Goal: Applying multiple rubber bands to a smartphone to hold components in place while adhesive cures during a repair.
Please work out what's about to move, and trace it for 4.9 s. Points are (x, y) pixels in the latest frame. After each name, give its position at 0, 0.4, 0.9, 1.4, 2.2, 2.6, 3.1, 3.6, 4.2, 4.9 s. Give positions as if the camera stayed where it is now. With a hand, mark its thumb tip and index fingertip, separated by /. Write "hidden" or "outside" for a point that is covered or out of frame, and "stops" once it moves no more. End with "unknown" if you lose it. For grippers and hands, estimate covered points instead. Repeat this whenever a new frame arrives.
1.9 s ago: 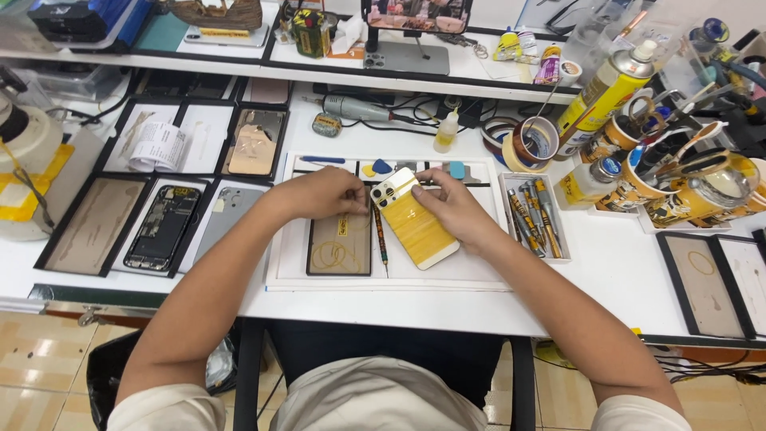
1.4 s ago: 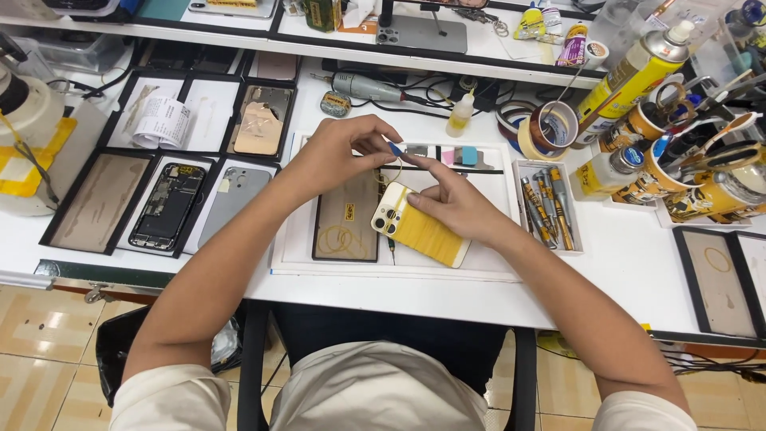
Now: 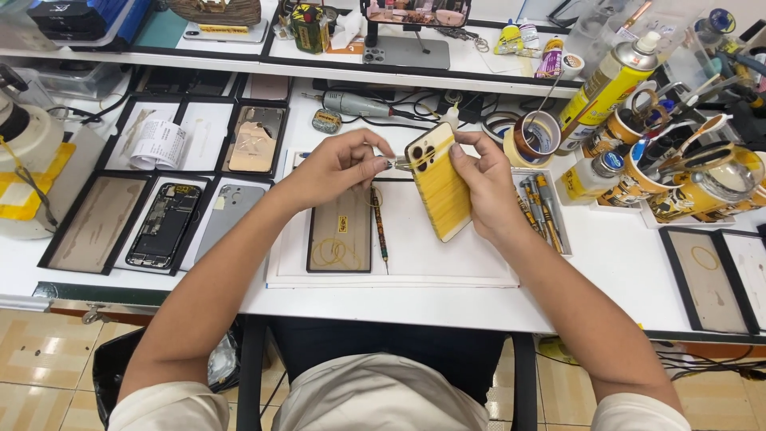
gold smartphone wrapped in rubber bands: (440, 182) (417, 253) (423, 209) (421, 197) (423, 202) (421, 205) (417, 223) (416, 228) (448, 185) (435, 233)
yellow rubber band: (401, 164) (393, 213) (406, 185) hidden hidden hidden hidden hidden hidden hidden
yellow rubber band: (342, 254) (342, 254) (342, 254) (342, 254) (337, 250) (335, 248) (374, 191) (386, 186) (408, 166) (407, 198)
left hand: (385, 160)/(389, 157) (403, 187)/(380, 220) (398, 194)/(410, 174) (383, 163)/(393, 150) (343, 267)/(351, 245) (334, 267)/(340, 254) (367, 189)/(373, 180) (381, 184)/(390, 176) (394, 175)/(401, 175) (403, 187)/(404, 196)
right hand: (454, 147)/(448, 139) (396, 229)/(387, 225) (426, 175)/(420, 164) (430, 166)/(427, 153) (424, 172)/(422, 162) (421, 174)/(418, 165) (404, 193)/(399, 177) (404, 197)/(392, 184) (458, 141)/(450, 137) (415, 207)/(407, 202)

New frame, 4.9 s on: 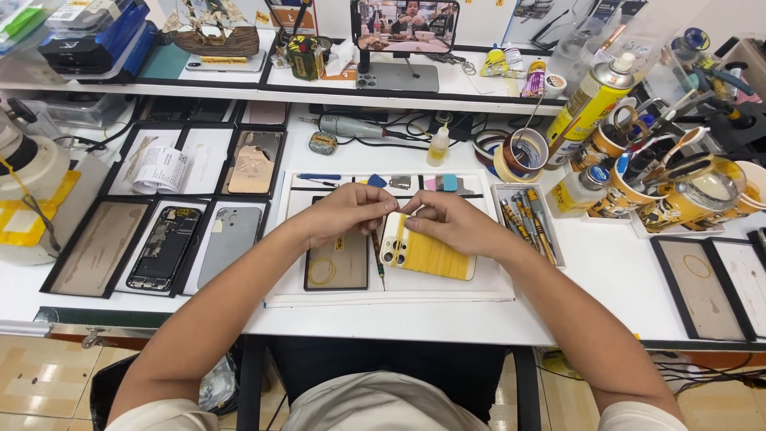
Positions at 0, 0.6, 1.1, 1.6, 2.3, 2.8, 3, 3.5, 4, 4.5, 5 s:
gold smartphone wrapped in rubber bands: (427, 249) (422, 236) (422, 209) (426, 204) (414, 230) (413, 240) (414, 242) (417, 236) (442, 198) (421, 259) (425, 247)
left hand: (395, 204)/(397, 213) (392, 206)/(402, 200) (389, 192)/(391, 174) (380, 186)/(379, 166) (372, 189)/(375, 177) (382, 191)/(388, 182) (386, 198)/(393, 188) (386, 198)/(389, 192) (392, 193)/(382, 205) (396, 200)/(374, 229) (401, 213)/(406, 207)
right hand: (407, 223)/(400, 219) (414, 202)/(405, 194) (429, 175)/(424, 162) (437, 168)/(434, 158) (404, 204)/(400, 188) (402, 212)/(397, 200) (401, 216)/(395, 202) (403, 207)/(399, 194) (448, 160)/(446, 153) (401, 235)/(394, 231) (409, 218)/(404, 211)

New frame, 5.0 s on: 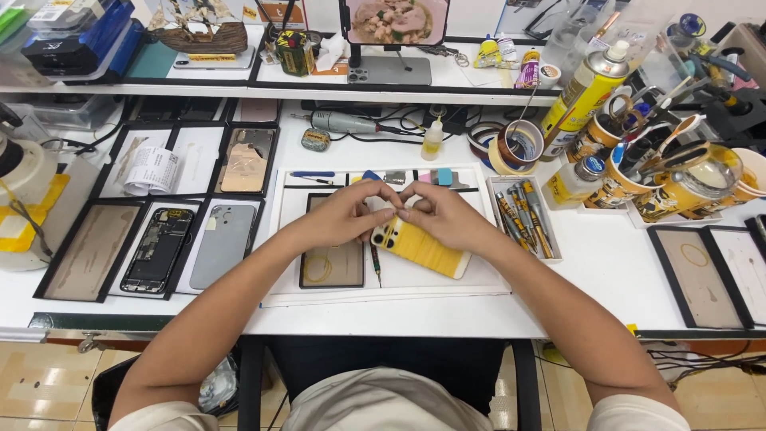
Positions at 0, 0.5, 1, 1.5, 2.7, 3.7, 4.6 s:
gold smartphone wrapped in rubber bands: (420, 244) (418, 205) (416, 205) (417, 204) (413, 213) (405, 240) (428, 203)
yellow rubber band: (316, 268) (316, 268) (316, 268) (316, 268) (319, 237) (381, 195) (391, 191)
left hand: (394, 211)/(399, 204) (378, 185)/(379, 165) (387, 195)/(379, 168) (383, 186)/(380, 171) (321, 233)/(331, 222) (377, 196)/(384, 185) (381, 198)/(377, 183)
right hand: (403, 214)/(398, 208) (421, 171)/(419, 162) (421, 171)/(420, 162) (423, 171)/(423, 160) (413, 179)/(414, 171) (389, 215)/(384, 192) (431, 160)/(429, 156)

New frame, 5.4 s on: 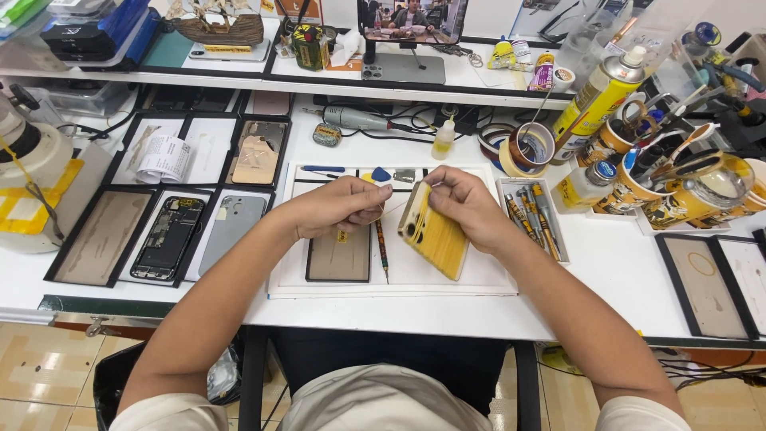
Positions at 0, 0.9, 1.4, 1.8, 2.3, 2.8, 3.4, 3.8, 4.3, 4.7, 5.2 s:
gold smartphone wrapped in rubber bands: (434, 232) (427, 223) (421, 211) (423, 215) (426, 214) (424, 219) (422, 224) (422, 224) (419, 236) stops
yellow rubber band: hidden hidden hidden hidden hidden hidden (346, 205) (351, 204) (391, 192) stops
left hand: (393, 184)/(368, 214) (389, 193)/(404, 189) (380, 176)/(390, 166) (391, 189)/(397, 176) (399, 204)/(398, 175) (339, 235)/(341, 220) (345, 207)/(350, 202) (357, 197)/(360, 193) (381, 191)/(391, 183) (386, 197)/(395, 189) (386, 198)/(396, 190)
right hand: (427, 194)/(423, 184) (415, 190)/(414, 180) (425, 178)/(425, 168) (423, 180)/(422, 171) (426, 177)/(424, 170) (417, 185)/(419, 175) (414, 192)/(414, 180) (413, 194)/(412, 183) (403, 206)/(398, 193) stops

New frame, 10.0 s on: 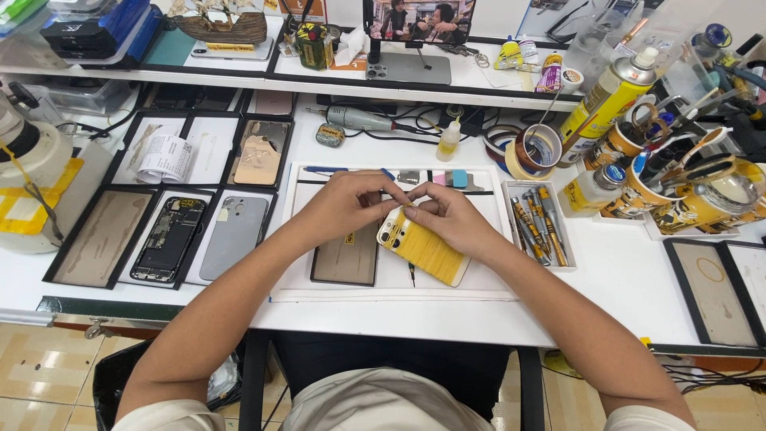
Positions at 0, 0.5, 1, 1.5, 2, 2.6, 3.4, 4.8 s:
gold smartphone wrapped in rubber bands: (423, 244) (422, 244) (424, 239) (427, 227) (445, 205) (454, 207) (437, 250) (436, 210)
yellow rubber band: (403, 210) (403, 209) (405, 207) (408, 199) (411, 190) (414, 194) (412, 221) hidden
left hand: (394, 203)/(408, 199) (394, 203)/(408, 199) (395, 202)/(407, 197) (392, 193)/(399, 169) (395, 195)/(400, 172) (399, 195)/(392, 209) (385, 232)/(413, 211) (405, 198)/(401, 175)
right hand: (407, 212)/(401, 203) (407, 213)/(400, 204) (410, 206)/(405, 199) (421, 190)/(420, 182) (448, 167)/(448, 159) (463, 159)/(457, 153) (412, 224)/(403, 217) (440, 171)/(440, 165)

